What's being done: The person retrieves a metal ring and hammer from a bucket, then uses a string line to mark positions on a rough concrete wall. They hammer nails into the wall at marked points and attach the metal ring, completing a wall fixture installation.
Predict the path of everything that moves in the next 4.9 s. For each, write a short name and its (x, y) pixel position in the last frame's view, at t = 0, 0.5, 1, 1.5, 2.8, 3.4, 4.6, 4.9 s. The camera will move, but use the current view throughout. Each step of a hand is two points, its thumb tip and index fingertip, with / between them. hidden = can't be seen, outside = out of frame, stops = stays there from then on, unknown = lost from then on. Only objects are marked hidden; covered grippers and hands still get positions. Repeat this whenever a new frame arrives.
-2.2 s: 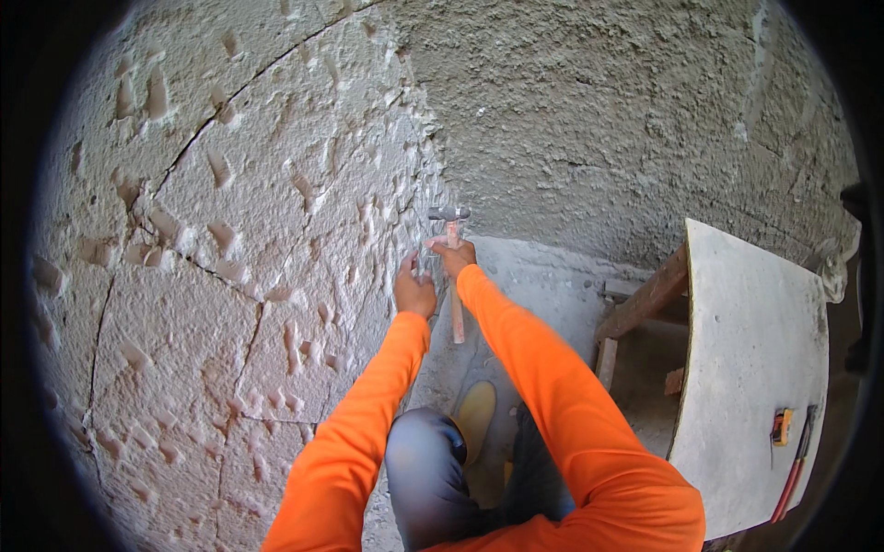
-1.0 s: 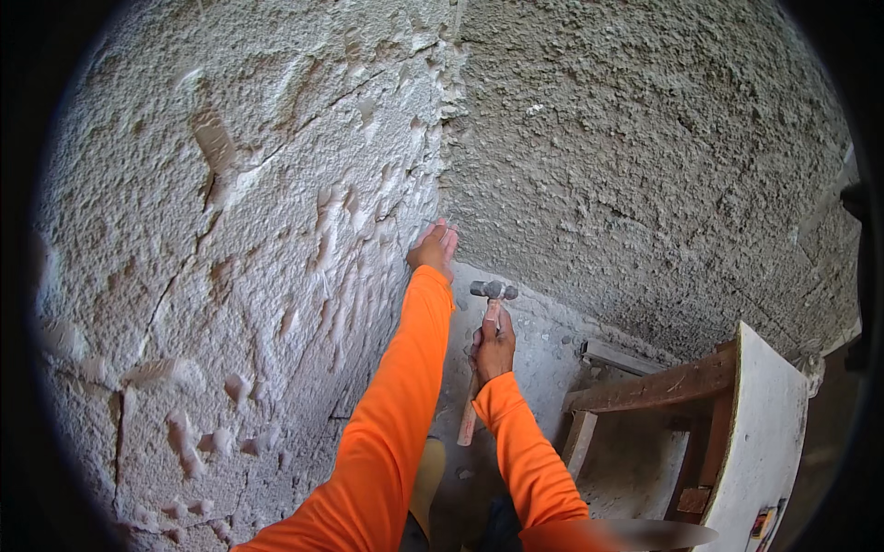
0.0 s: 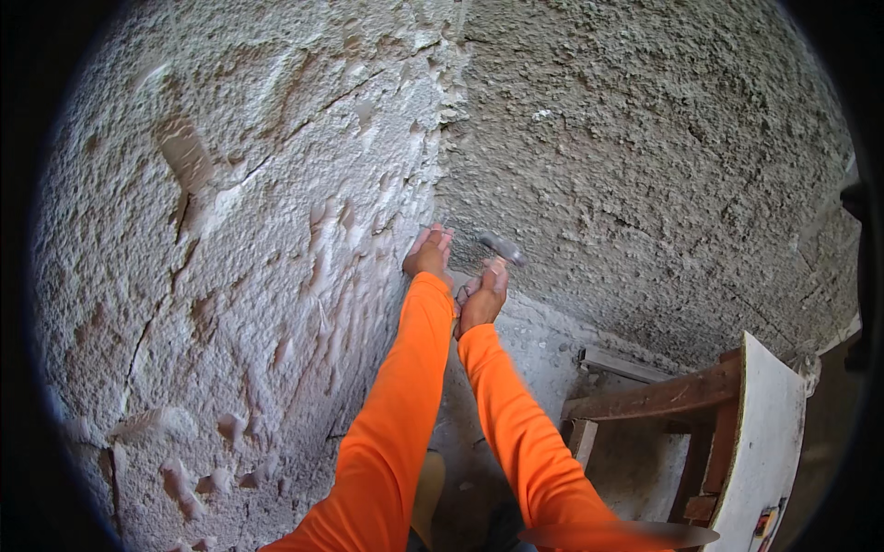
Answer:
wooden-handled hammer: (490, 280) (484, 275) (468, 270) (485, 271) (495, 264) (771, 242) (762, 533) (754, 533)
steel nail tied to string: (336, 436) (336, 436) (336, 436) (336, 436) (336, 436) hidden outside outside
left hand: (437, 228)/(428, 228) (436, 228)/(425, 228) (435, 227)/(424, 227) (437, 233)/(432, 234) (377, 448)/(351, 425) (342, 405)/(357, 411) (270, 539)/(281, 543) (266, 542)/(276, 545)
right hand: (491, 264)/(477, 263) (473, 263)/(466, 263) (470, 262)/(466, 259) (486, 247)/(478, 250) (468, 237)/(481, 234) (769, 286)/(763, 253) (749, 537)/(755, 530) (750, 536)/(759, 526)

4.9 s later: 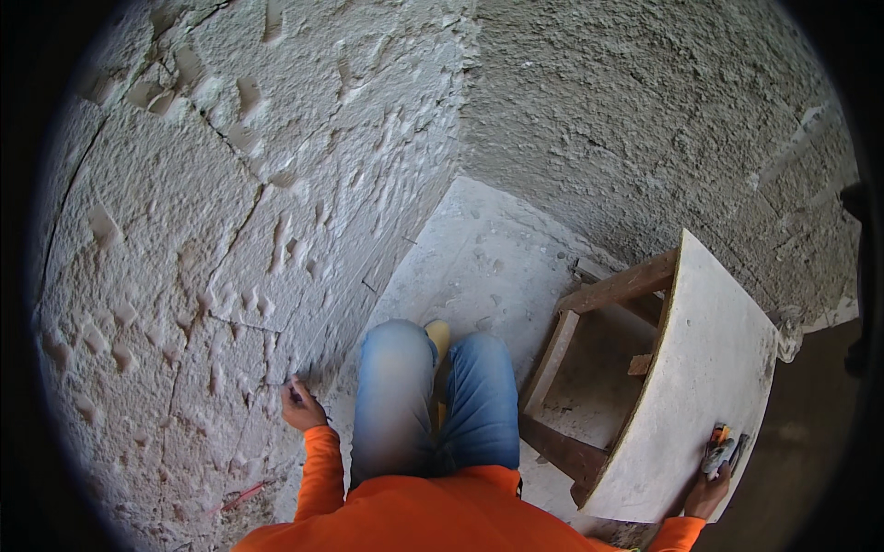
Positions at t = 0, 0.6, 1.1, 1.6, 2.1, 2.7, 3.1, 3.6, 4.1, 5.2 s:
wooden-handled hammer: (714, 466) (738, 449) (758, 398) (478, 318) (377, 456) outside outside (348, 507) (357, 523) outside
orange tape measure: (718, 437) (724, 431) (733, 395) (499, 293) (438, 401) (309, 546) (311, 548) (340, 508) (350, 500) (352, 505)
white string line: hidden hidden hidden hidden hidden hidden (273, 476) (251, 492) (247, 504) (240, 523)
steel nail tied to string: (294, 392) (283, 416) (274, 437) hidden hidden hidden hidden (237, 534) (236, 534) (233, 525)
left hand: (293, 378)/(300, 386) (301, 371)/(294, 369) (270, 423)/(271, 431) (273, 426)/(271, 430) (293, 416)/(289, 414) (288, 474)/(288, 469) (260, 493)/(260, 490) (242, 520)/(242, 518) (241, 522)/(239, 519) (236, 525)/(235, 522)
right hand: (710, 467)/(719, 461) (713, 453)/(731, 449) (731, 408)/(750, 376) (534, 312)/(527, 259) (451, 401)/(439, 372) outside/(308, 524) (325, 550)/(322, 524) (350, 510)/(344, 486) (356, 508)/(352, 495) (367, 530)/(362, 519)

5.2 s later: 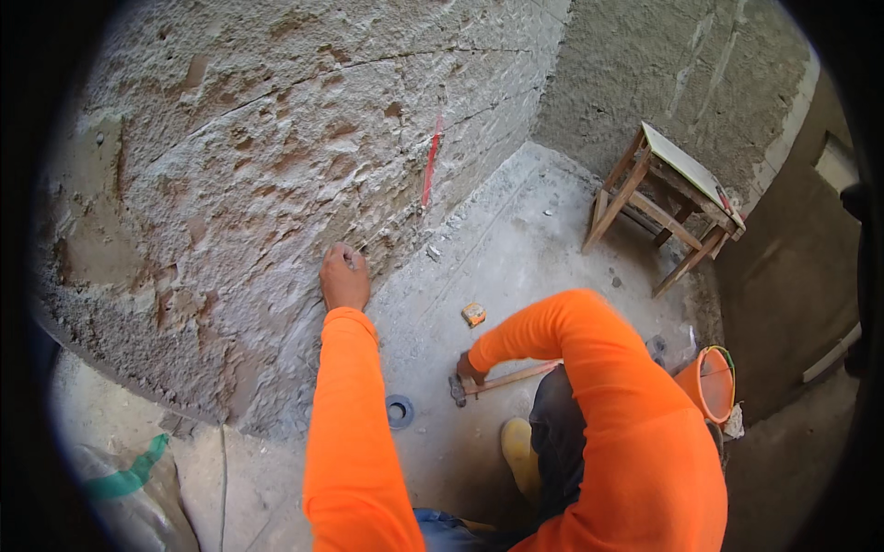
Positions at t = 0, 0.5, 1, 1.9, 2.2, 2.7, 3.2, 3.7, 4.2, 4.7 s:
white string line: (389, 225) (385, 234) (330, 271) (339, 273) (327, 279) (318, 277) (323, 269) (323, 286) (304, 287) (303, 287)
steel nail tied to string: (349, 257) (295, 298) (232, 352) (251, 376) (245, 381) (233, 382) (222, 381) (234, 385) (239, 374) (242, 373)
left hand: (356, 255)/(352, 258) (340, 264)/(335, 265) (236, 332)/(234, 325) (257, 359)/(259, 363) (253, 363)/(252, 364) (236, 365)/(230, 365) (225, 369)/(218, 368) (234, 366)/(226, 369) (238, 361)/(232, 363) (241, 361)/(234, 363)
right hand: (475, 384)/(464, 377) (344, 253)/(341, 264) (284, 302)/(283, 306) (292, 324)/(288, 326) (355, 336)/(352, 336) (440, 306)/(440, 305) (490, 296)/(490, 294) (478, 379)/(474, 382) (477, 375)/(473, 378) (481, 373)/(478, 375)

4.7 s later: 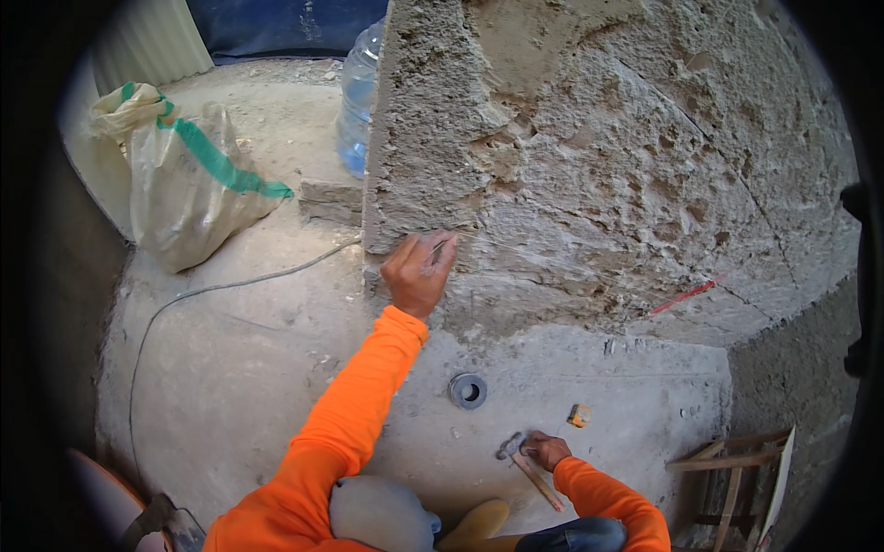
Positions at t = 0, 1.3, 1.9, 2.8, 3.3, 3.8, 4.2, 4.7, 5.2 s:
white string line: (559, 265) (567, 265) (568, 264) (570, 266) (573, 269) (573, 268) (572, 271) (584, 273) (580, 274)
steel nail tied to string: (438, 248) (432, 245) (431, 244) (430, 245) (430, 247) (430, 248) (428, 254) (411, 237) (403, 237)
steel nail: hidden (537, 328) (483, 274) (477, 249) (488, 243) (476, 250) (471, 249) (458, 243) (459, 241)
left hand: (449, 241)/(443, 236) (446, 236)/(440, 232) (444, 236)/(438, 231) (444, 237)/(438, 233) (446, 240)/(439, 235) (448, 238)/(440, 233) (449, 243)/(443, 239) (428, 231)/(423, 228) (422, 226)/(414, 223)
right hand: (529, 452)/(525, 451) (519, 330)/(517, 322) (489, 275)/(490, 275) (485, 267)/(481, 267) (494, 264)/(491, 263) (487, 265)/(482, 265) (480, 267)/(475, 260) (461, 271)/(464, 270) (459, 272)/(460, 266)

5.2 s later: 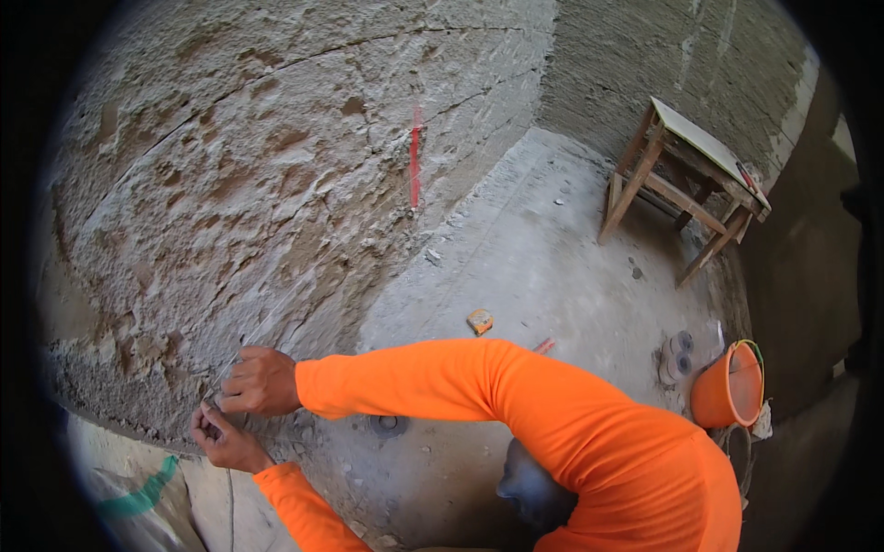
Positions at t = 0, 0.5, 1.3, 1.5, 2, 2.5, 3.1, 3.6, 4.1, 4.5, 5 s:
wooden-handled hammer: (543, 348) (543, 348) (543, 348) (543, 348) (543, 348) (543, 348) (543, 348) (543, 348) (543, 348) (485, 389) (443, 388)
white string line: (318, 276) (306, 282) (299, 295) (303, 287) (296, 301) (291, 304) (290, 305) (301, 310) (310, 308) (302, 317) (299, 317)
steel nail tied to string: (209, 424) (206, 425) (215, 426) (213, 424) (219, 422) (223, 421) (226, 425) (241, 409) (240, 403) stops
steel nail: (218, 392) hidden hidden hidden hidden (239, 401) (241, 408) (242, 414) hidden hidden hidden
left hand: (205, 406)/(203, 407) (202, 405)/(200, 407) (212, 407)/(209, 408) (210, 408)/(206, 410) (214, 405)/(212, 407) (219, 403)/(216, 407) (223, 407)/(219, 409) (229, 406)/(231, 396) (222, 393)/(235, 388) stops
right hand: (244, 404)/(238, 403) (241, 405)/(236, 404) (313, 437)/(308, 435) (328, 452)/(325, 445) (301, 416)/(299, 411) (246, 405)/(250, 400) (253, 407)/(255, 406) (254, 408)/(255, 408) (259, 419)/(257, 411) (484, 402)/(466, 380) (454, 391)/(450, 375)

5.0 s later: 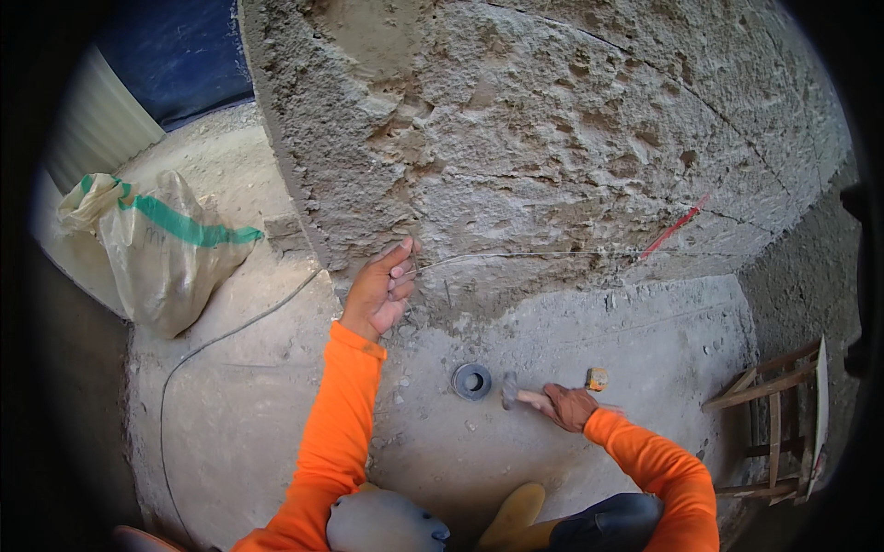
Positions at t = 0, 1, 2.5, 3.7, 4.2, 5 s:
wooden-handled hammer: (541, 400) (466, 349) (462, 316) (456, 316) (457, 363) (450, 310)
right hand: (539, 409)/(547, 395) (464, 363)/(476, 335) (455, 354)/(476, 335) (451, 342)/(476, 324) (457, 365)/(473, 341) (449, 339)/(471, 321)

